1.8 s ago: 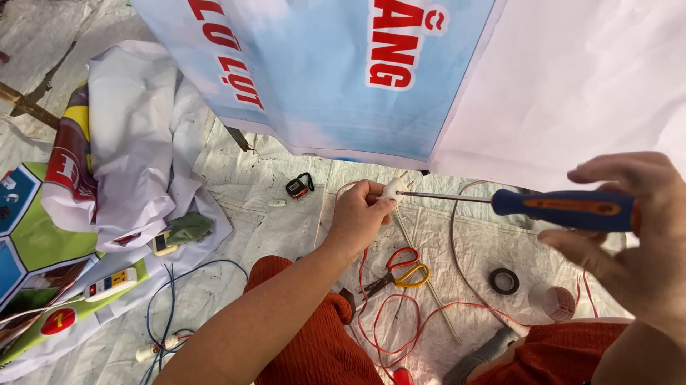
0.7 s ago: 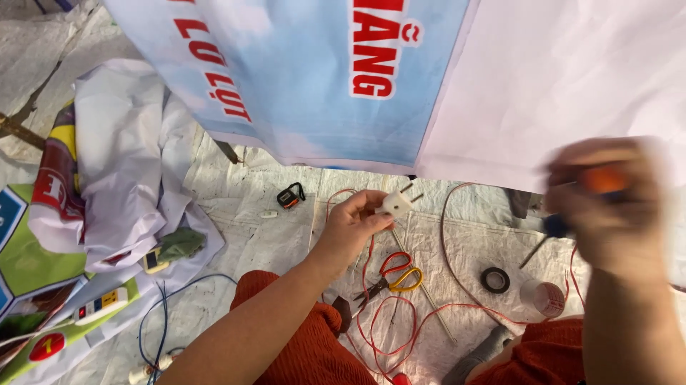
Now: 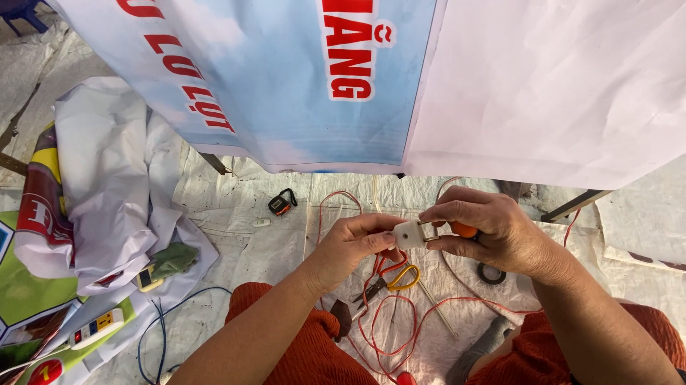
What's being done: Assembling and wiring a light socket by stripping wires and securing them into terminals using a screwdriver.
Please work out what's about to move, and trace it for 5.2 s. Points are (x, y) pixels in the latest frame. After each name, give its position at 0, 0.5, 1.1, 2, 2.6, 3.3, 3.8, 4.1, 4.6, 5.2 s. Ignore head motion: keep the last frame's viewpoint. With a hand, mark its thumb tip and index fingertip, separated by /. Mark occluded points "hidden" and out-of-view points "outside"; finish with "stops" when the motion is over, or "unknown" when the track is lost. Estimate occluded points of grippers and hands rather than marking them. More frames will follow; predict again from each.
blue and orange screwdriver: (463, 229) (474, 213) (450, 235) (403, 302) stops
white plug with red cord: (409, 234) (423, 222) (392, 183) (292, 152) (325, 215) (391, 293) (413, 297) (428, 273) (505, 295) (505, 295)
red electrical wire: (570, 227) (570, 227) (570, 227) (570, 227) (604, 303) outside outside outside outside outside
left hand: (390, 236)/(403, 220) (399, 238)/(406, 239) (378, 211)/(382, 206) (295, 188)/(306, 175) (320, 231)/(324, 233) (405, 307)/(394, 307) (431, 297)/(418, 292) (446, 278)/(437, 272) (596, 226)/(598, 229) (612, 232)/(606, 233)
right hand: (430, 244)/(421, 221) (449, 216)/(436, 198) (424, 202)/(412, 202) (375, 331)/(387, 338) (530, 307)/(542, 298) outside outside outside outside (615, 179)/(598, 201)

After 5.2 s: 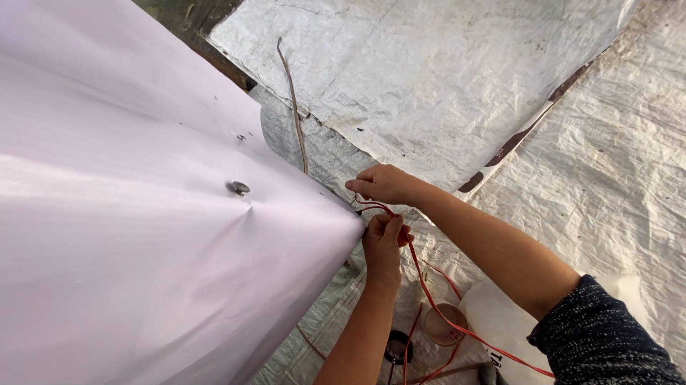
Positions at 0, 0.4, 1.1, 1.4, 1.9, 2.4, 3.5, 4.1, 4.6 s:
blue and orange screwdriver: (391, 373) (391, 373) (391, 373) (391, 373) (391, 373) (391, 373) (391, 373) (391, 373) (353, 334)
red electrical wire: (428, 295) (426, 286) (428, 278) (428, 282) (424, 283) (427, 286) (445, 269) (481, 328) (481, 328)
left hand: (400, 218)/(397, 223) (403, 215)/(402, 221) (403, 221)/(403, 225) (403, 222)/(403, 227) (398, 227)/(398, 230) (390, 204)/(391, 196) (403, 200)/(413, 200) (371, 299)/(369, 299) (354, 330)/(350, 329)
right hand: (345, 184)/(364, 200) (356, 182)/(372, 192) (362, 179)/(368, 179) (363, 187)/(372, 188) (374, 185)/(376, 189) (400, 176)/(400, 157) (360, 173)/(364, 171) (445, 280)/(437, 254) (460, 279)/(461, 251)

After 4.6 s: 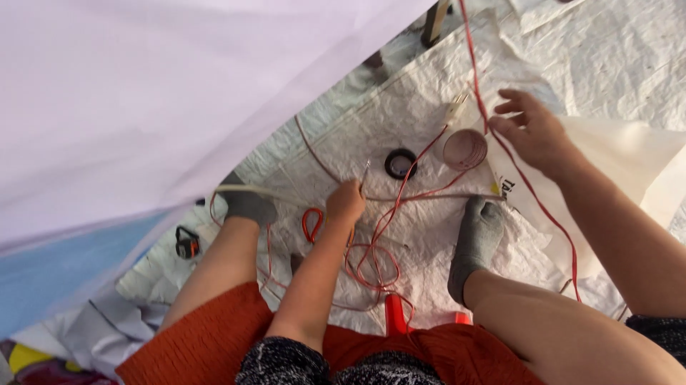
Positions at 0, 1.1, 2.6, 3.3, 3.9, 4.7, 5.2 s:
blue and orange screwdriver: (357, 199) (343, 235) hidden hidden hidden hidden hidden
red electrical wire: (506, 153) (506, 153) (537, 79) (534, 58) (526, 58) (529, 63) (527, 65)
scissors with red and yellow handles: (312, 230) (299, 237) outside outside outside outside outside
left hand: (360, 192)/(356, 191) (226, 186)/(252, 181) outside (468, 6)/outside outside outside outside
right hand: (495, 123)/(501, 96) (468, 147)/(471, 121) (510, 29)/outside (536, 8)/outside outside (522, 4)/outside (510, 1)/outside

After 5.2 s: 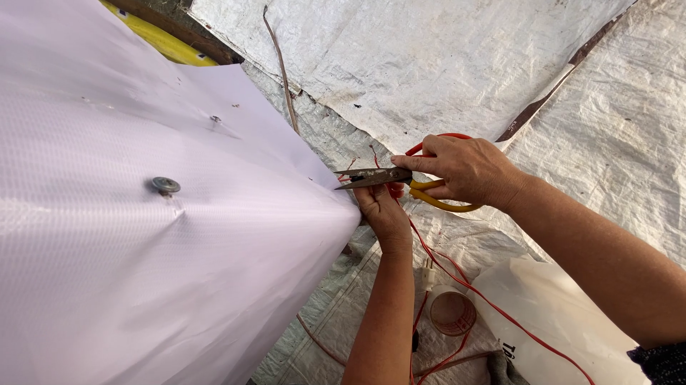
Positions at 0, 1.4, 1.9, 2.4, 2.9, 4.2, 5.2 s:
red electrical wire: (445, 272) (445, 280) (445, 280) (444, 282) (442, 282) (458, 276) (447, 281)
scissors with red and yellow handles: (408, 175) (401, 181) (404, 181) (406, 180) (411, 178) (432, 173) (403, 181)
left hand: (374, 178)/(378, 173) (383, 180)/(361, 166) (380, 183)/(362, 168) (377, 188)/(363, 172) (373, 187)/(368, 176) (381, 195)/(355, 184) (382, 189)/(358, 178)
right hand: (421, 195)/(397, 160) (416, 205)/(394, 158) (416, 203)/(396, 157) (416, 201)/(397, 163) (415, 207)/(403, 166) (435, 207)/(429, 162) (408, 210)/(397, 155)

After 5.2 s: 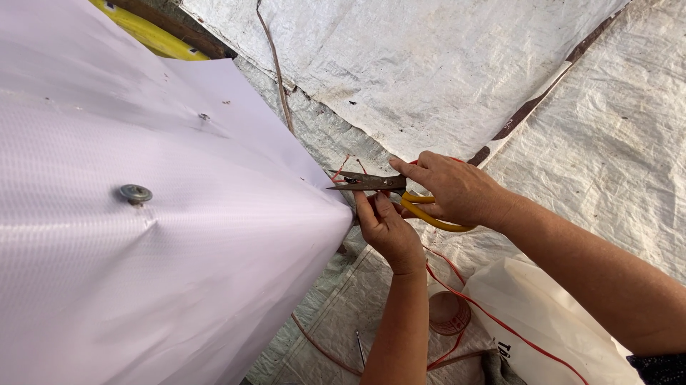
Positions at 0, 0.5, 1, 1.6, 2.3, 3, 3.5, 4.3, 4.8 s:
red electrical wire: (446, 287) (447, 290) (447, 290) (450, 293) (449, 295) (438, 287) (400, 314) (364, 362) (374, 373)
scissors with red and yellow handles: (403, 185) (402, 184) (400, 184) (404, 189) (402, 189) (430, 194) (461, 247) (386, 319) (384, 351)
left hand: (382, 193)/(357, 181) (378, 195)/(354, 181) (381, 191)/(357, 178) (387, 197)/(360, 183) (384, 197)/(357, 181) (381, 206)/(370, 187) (365, 217)/(370, 212) (347, 243)/(351, 239) (368, 258)/(361, 257)
right hand: (407, 214)/(397, 159) (407, 220)/(395, 159) (421, 211)/(394, 155) (417, 208)/(399, 163) (413, 209)/(400, 170) (433, 222)/(424, 185) (455, 262)/(455, 232) (391, 299)/(382, 295) (376, 218)/(378, 202)

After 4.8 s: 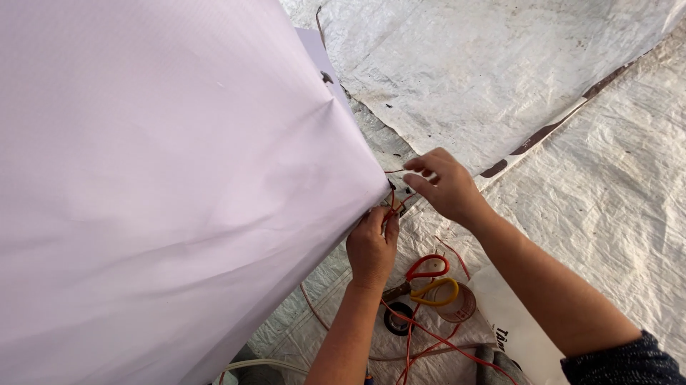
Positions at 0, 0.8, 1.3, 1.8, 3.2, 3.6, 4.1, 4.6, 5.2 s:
red electrical wire: (399, 313) (413, 309) (427, 288) (455, 247) (475, 234) (477, 233) (473, 234) (481, 233) (483, 231)
left hand: (396, 215)/(390, 215) (387, 208)/(389, 215) (390, 209)/(404, 213) (393, 196)/(393, 183) (387, 175)/(392, 180) (385, 174)/(398, 172) (396, 176)/(396, 176) (399, 180)/(402, 181) (396, 170)/(397, 170)
right hand: (405, 180)/(407, 168) (386, 174)/(382, 175) (386, 175)/(387, 184) (400, 177)/(401, 173) (410, 181)/(403, 176) (414, 176)/(413, 173) (412, 174)/(412, 168) (418, 173)/(420, 167) (415, 175)/(419, 171)

